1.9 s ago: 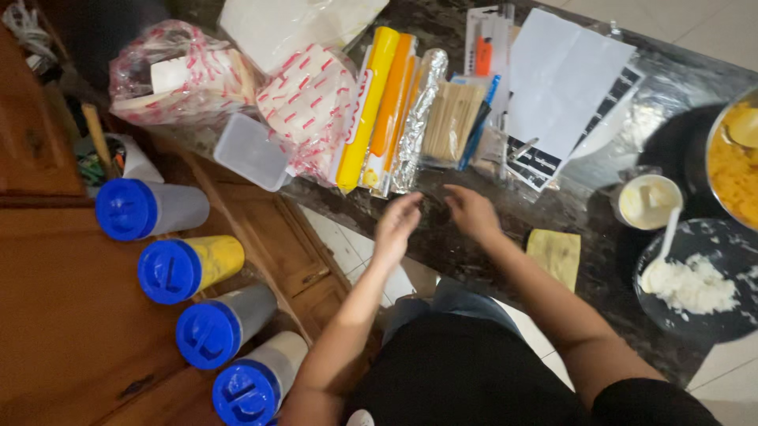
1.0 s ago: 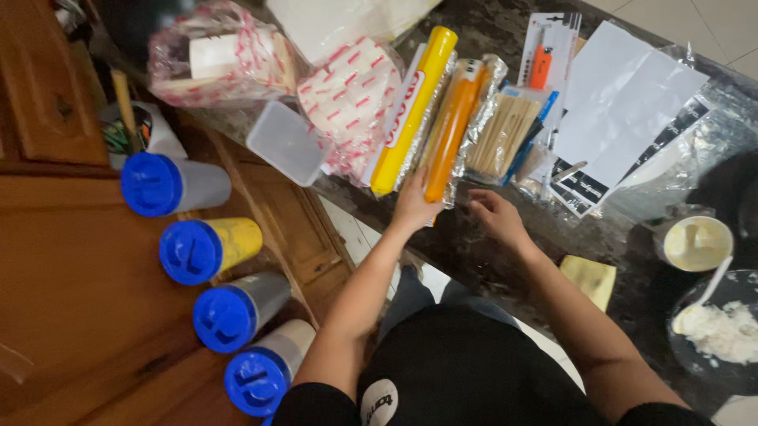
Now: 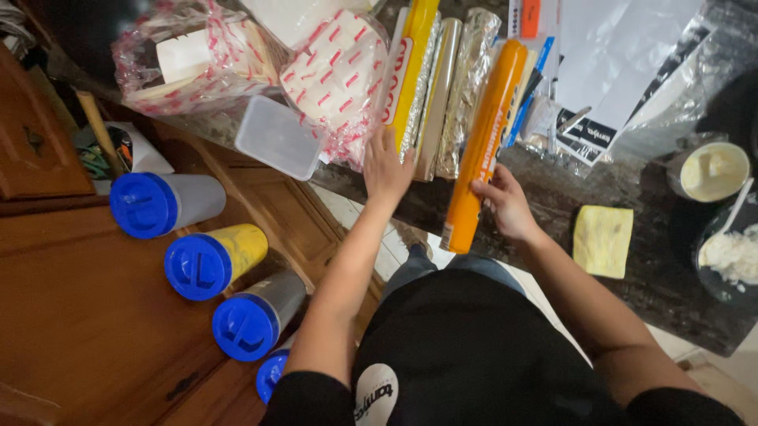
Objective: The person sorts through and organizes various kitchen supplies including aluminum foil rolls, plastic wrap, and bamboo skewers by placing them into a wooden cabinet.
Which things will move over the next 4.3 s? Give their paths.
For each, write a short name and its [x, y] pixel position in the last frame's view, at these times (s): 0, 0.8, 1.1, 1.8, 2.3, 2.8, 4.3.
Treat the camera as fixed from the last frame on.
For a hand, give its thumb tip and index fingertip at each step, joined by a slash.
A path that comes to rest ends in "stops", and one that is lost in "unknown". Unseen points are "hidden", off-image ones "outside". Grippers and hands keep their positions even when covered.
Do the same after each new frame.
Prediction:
orange packaged aluminum foil roll: [486, 146] [487, 139] [466, 156] [457, 163] [344, 188] outside outside
yellow packaged aluminum foil roll: [410, 69] [425, 118] [414, 135] [357, 179] [313, 200] outside outside
left hand: [412, 149]/[392, 131] [396, 191]/[431, 178] [373, 223]/[423, 203] [351, 220]/[386, 194] [366, 270]/[346, 238] outside outside
right hand: [475, 182]/[474, 165] [478, 182]/[478, 159] [461, 200]/[460, 176] [460, 204]/[454, 179] [378, 235]/[367, 200] outside/[222, 403] outside

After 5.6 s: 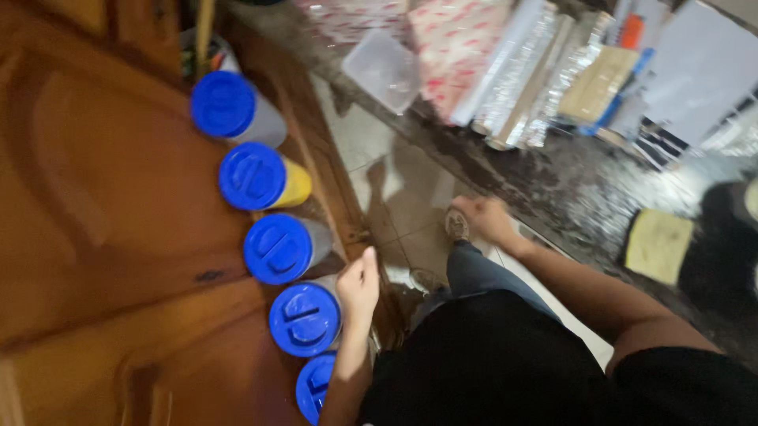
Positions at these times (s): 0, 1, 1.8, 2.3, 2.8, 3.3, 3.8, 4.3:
white paper roll: [497, 62] [483, 77] [321, 164] outside outside outside outside outside
unwrapped aluminum foil roll: [516, 71] [516, 71] [490, 57] [456, 130] [166, 333] [174, 326] [257, 236] [310, 200]
left hand: [371, 252]/[372, 265] [466, 122]/[455, 110] [362, 247]/[331, 206] outside outside outside [282, 259]/[279, 243] [320, 241]/[320, 223]
right hand: [456, 203]/[466, 221] [489, 160]/[491, 151] [450, 115]/[455, 125] [406, 137]/[402, 125] [304, 303]/[274, 296] [304, 287]/[280, 276] [360, 236]/[345, 229] [410, 196]/[405, 183]

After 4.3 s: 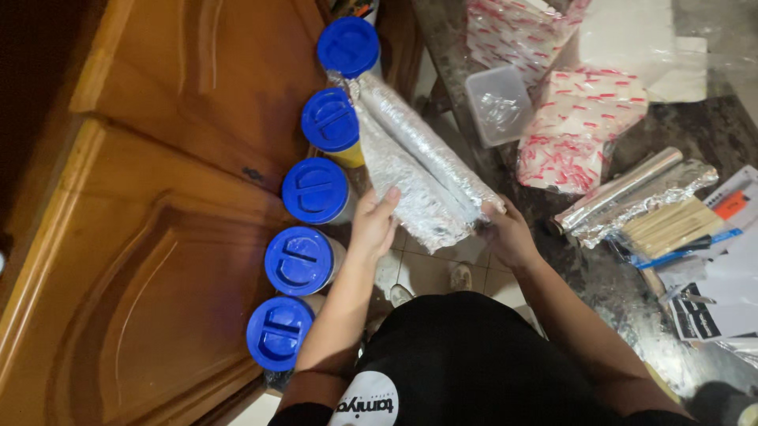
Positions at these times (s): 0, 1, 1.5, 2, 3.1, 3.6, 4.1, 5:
unwrapped aluminum foil roll: [426, 148] [483, 103] [385, 164] [391, 195] [384, 211] [398, 217] [405, 217] [410, 178]
left hand: [395, 191]/[402, 178] [352, 198]/[357, 184] [386, 184]/[381, 162] [390, 207]/[386, 187] [380, 219]/[375, 190] [381, 215]/[383, 209] [388, 230]/[398, 200] [405, 213]/[395, 185]
right hand: [484, 206]/[483, 195] [537, 189]/[511, 213] [469, 238]/[470, 199] [477, 206]/[491, 163] [507, 174]/[542, 130] [502, 179]/[522, 151] [507, 202]/[512, 189] [514, 154]/[493, 152]

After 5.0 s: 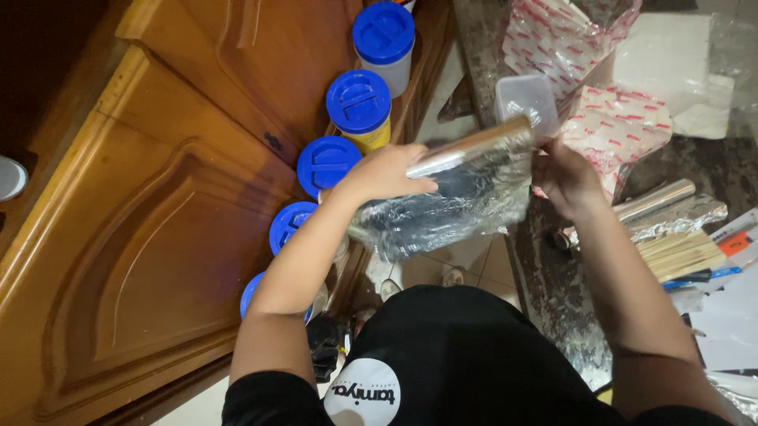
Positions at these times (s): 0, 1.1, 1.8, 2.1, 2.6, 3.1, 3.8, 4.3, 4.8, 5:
unwrapped aluminum foil roll: [438, 161] [441, 192] [454, 171] [461, 171] [485, 168] [466, 151] [488, 145] [470, 154] [461, 142] [460, 154]
left hand: [432, 192]/[424, 163] [425, 208]/[423, 181] [409, 198]/[415, 172] [408, 178]/[419, 159] [423, 201]/[420, 175] [410, 153]/[420, 136] [424, 177]/[422, 151] [423, 165]/[432, 135] [398, 151]/[410, 132] [395, 162]/[402, 146]
right hand: [550, 150]/[529, 146] [478, 211]/[471, 184] [503, 155]/[499, 147] [523, 187]/[515, 164] [475, 182]/[480, 158] [530, 173]/[525, 149] [456, 184]/[461, 136] [464, 173]/[476, 147] [510, 143]/[517, 129] [522, 172]/[520, 150]

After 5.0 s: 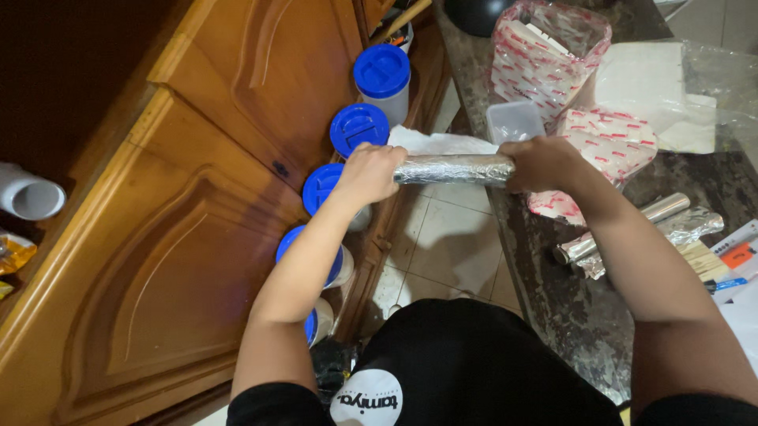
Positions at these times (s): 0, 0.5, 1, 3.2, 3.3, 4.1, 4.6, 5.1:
unwrapped aluminum foil roll: [452, 170] [441, 163] [432, 167] [407, 100] [400, 101] [398, 110] [436, 123] [440, 153]
left hand: [392, 180]/[397, 165] [386, 175]/[390, 160] [373, 197]/[375, 181] [417, 191]/[414, 177] [429, 191]/[425, 178] [438, 214]/[425, 183] [439, 205]/[426, 193] [431, 228]/[419, 185]
right hand: [513, 185]/[509, 164] [492, 159]/[487, 149] [486, 164]/[479, 138] [466, 150]/[456, 144] [437, 154]/[430, 150] [442, 153]/[442, 169] [405, 152]/[437, 129] [429, 190]/[419, 168]

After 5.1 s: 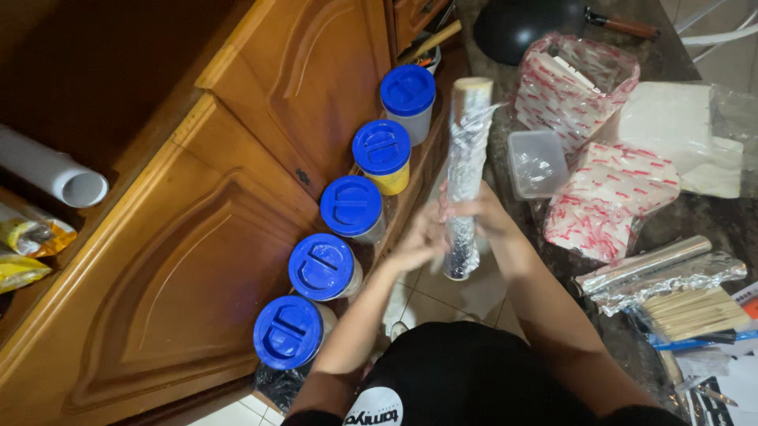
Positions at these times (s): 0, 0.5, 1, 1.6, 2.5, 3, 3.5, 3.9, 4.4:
unwrapped aluminum foil roll: [467, 178] [451, 211] [440, 234] [468, 214] [632, 300] [667, 370] [614, 275] [543, 236] [458, 238]
left hand: [448, 249]/[440, 206] [420, 176]/[419, 166] [401, 160]/[403, 154] [405, 192]/[418, 200] [534, 293]/[544, 297] [668, 330]/[684, 332] [653, 282]/[640, 261] [565, 224]/[559, 213] [458, 200]/[454, 181]
right hand: [452, 213]/[444, 190] [442, 240]/[445, 219] [437, 266]/[431, 246] [463, 253]/[458, 237] [596, 318]/[611, 302] [631, 377]/[639, 358] [580, 312]/[616, 305] [572, 261]/[559, 255] [467, 278]/[466, 260]

